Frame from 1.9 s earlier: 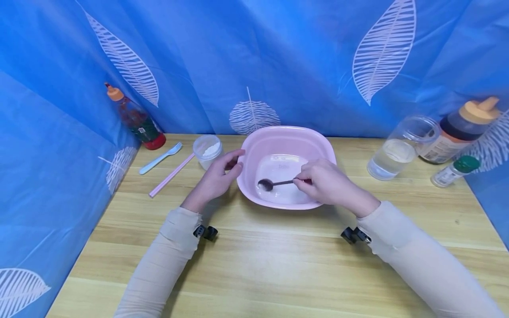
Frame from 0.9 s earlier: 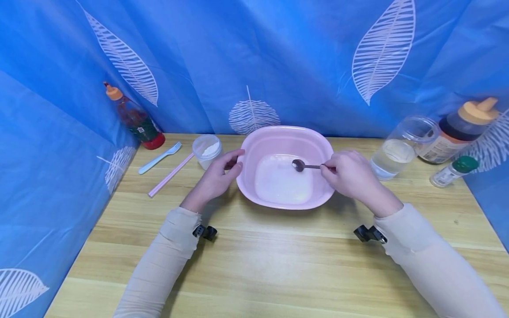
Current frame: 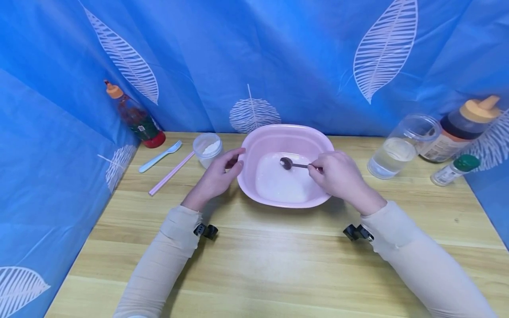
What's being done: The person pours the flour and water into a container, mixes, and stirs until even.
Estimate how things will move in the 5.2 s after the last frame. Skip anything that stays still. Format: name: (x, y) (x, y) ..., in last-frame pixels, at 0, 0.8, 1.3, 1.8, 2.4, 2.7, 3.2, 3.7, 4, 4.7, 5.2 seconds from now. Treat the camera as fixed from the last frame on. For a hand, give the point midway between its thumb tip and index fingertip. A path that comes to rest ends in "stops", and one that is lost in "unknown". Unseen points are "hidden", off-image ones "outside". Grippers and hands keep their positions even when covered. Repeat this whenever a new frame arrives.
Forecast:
dark metal spoon: (301, 165) (317, 166) (309, 171) (300, 173) (309, 163) (314, 160) (314, 166) (305, 170) stops
right hand: (312, 171) (329, 172) (320, 174) (313, 175) (322, 166) (325, 163) (328, 166) (320, 172) stops

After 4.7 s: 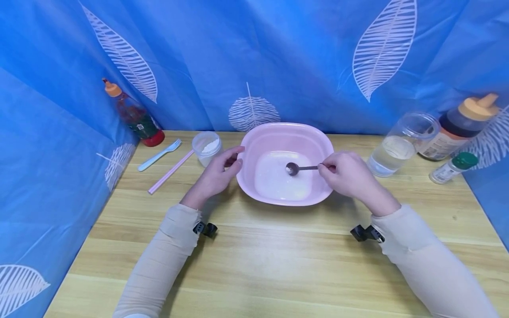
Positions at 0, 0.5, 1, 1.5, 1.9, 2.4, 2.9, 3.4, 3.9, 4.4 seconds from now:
dark metal spoon: (308, 168) (306, 170) (306, 174) (309, 162) (316, 157) (315, 156) (303, 162) (308, 158) (293, 173) (294, 154)
right hand: (323, 171) (322, 172) (324, 174) (323, 163) (332, 159) (328, 158) (318, 164) (321, 160) (308, 172) (302, 159)

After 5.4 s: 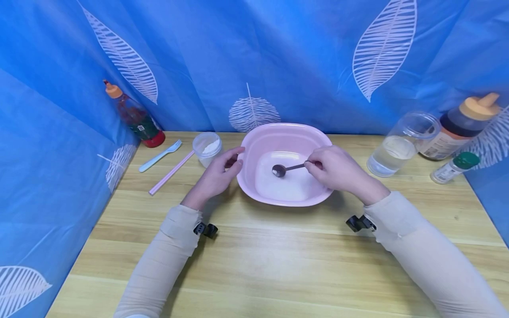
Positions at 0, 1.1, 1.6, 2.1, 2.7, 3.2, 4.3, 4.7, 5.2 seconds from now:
dark metal spoon: (294, 167) (287, 157) (280, 167) (284, 171) (296, 168) (280, 170) (297, 186) (299, 172) (315, 171)
right hand: (307, 166) (299, 161) (294, 170) (299, 173) (309, 170) (295, 171) (314, 183) (316, 171) (332, 167)

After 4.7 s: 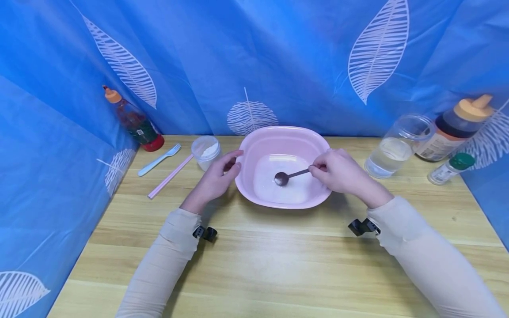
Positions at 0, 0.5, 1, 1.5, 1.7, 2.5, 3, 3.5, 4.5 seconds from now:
dark metal spoon: (297, 174) (312, 173) (304, 180) (314, 177) (302, 187) (310, 179) (288, 164) (305, 177) (302, 179)
right hand: (314, 173) (329, 169) (321, 173) (330, 173) (320, 179) (324, 176) (304, 164) (319, 173) (318, 177)

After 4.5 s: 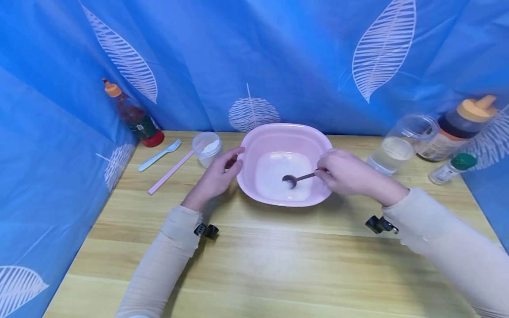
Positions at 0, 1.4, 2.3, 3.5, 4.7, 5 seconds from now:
dark metal spoon: (304, 177) (294, 164) (304, 164) (308, 168) (293, 161) (312, 163)
right hand: (320, 175) (304, 160) (312, 156) (317, 165) (303, 161) (319, 163)

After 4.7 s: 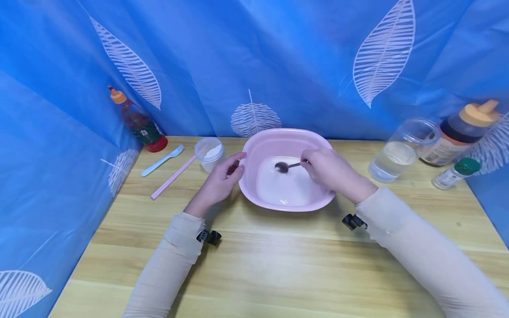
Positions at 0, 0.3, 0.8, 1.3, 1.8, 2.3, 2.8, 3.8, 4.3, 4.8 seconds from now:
dark metal spoon: (294, 165) (313, 167) (303, 166) (305, 189) (309, 178) (307, 167) (295, 191) (319, 173) (289, 186) (312, 166)
right hand: (305, 165) (321, 167) (312, 167) (317, 187) (318, 179) (315, 168) (307, 188) (326, 174) (301, 184) (318, 170)

